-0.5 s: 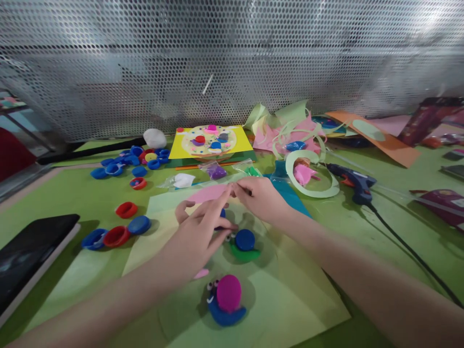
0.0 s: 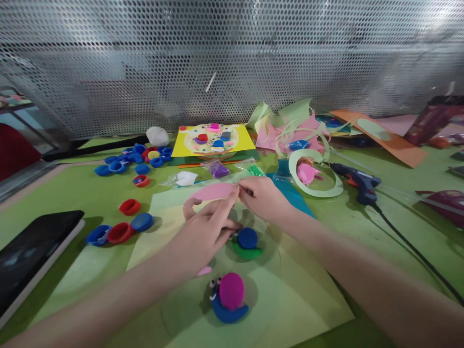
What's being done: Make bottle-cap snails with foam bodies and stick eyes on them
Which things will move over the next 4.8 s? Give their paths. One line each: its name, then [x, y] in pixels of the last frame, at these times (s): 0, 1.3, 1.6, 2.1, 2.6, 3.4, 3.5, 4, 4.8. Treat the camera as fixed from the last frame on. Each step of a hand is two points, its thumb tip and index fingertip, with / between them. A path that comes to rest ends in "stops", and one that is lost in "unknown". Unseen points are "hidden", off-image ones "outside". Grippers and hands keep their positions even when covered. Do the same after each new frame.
bag of pink clay: [307, 173] [307, 173] [307, 173] [307, 173] [307, 173] [307, 173] [307, 173] [302, 172] [334, 135]
bag of black clay: hidden hidden [251, 189] hidden hidden hidden hidden [192, 185] [162, 186]
pale green paper ring: [315, 173] [315, 173] [315, 173] [315, 173] [315, 173] [315, 173] [315, 173] [315, 173] [321, 165]
left hand: [224, 235]/[240, 191] [217, 234]/[235, 185] [202, 221]/[206, 170] [177, 208]/[194, 192] [195, 217]/[202, 198] [194, 235]/[204, 239] [194, 237]/[203, 243] [183, 192]/[181, 206] [192, 208]/[197, 195]
right hand: [241, 190]/[249, 198] [236, 187]/[246, 202] [247, 170]/[241, 177] [240, 197]/[240, 187] [233, 191]/[237, 193] [207, 224]/[213, 229] [204, 232]/[211, 231] [296, 167]/[298, 159] [335, 140]/[325, 144]

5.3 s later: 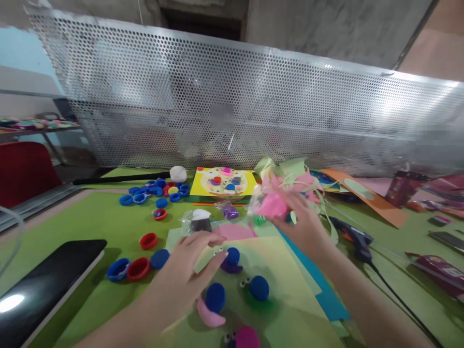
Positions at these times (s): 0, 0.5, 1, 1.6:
bag of pink clay: [271, 205] [233, 249] [225, 243] [230, 274]
pale green paper ring: [328, 218] [313, 225] stops
left hand: [220, 251]/[223, 244] [225, 254]/[211, 272] [231, 262]/[214, 289] [225, 261]/[215, 294]
right hand: [275, 214]/[272, 188] [239, 266]/[236, 239] [222, 284]/[230, 289] [237, 293]/[226, 243]

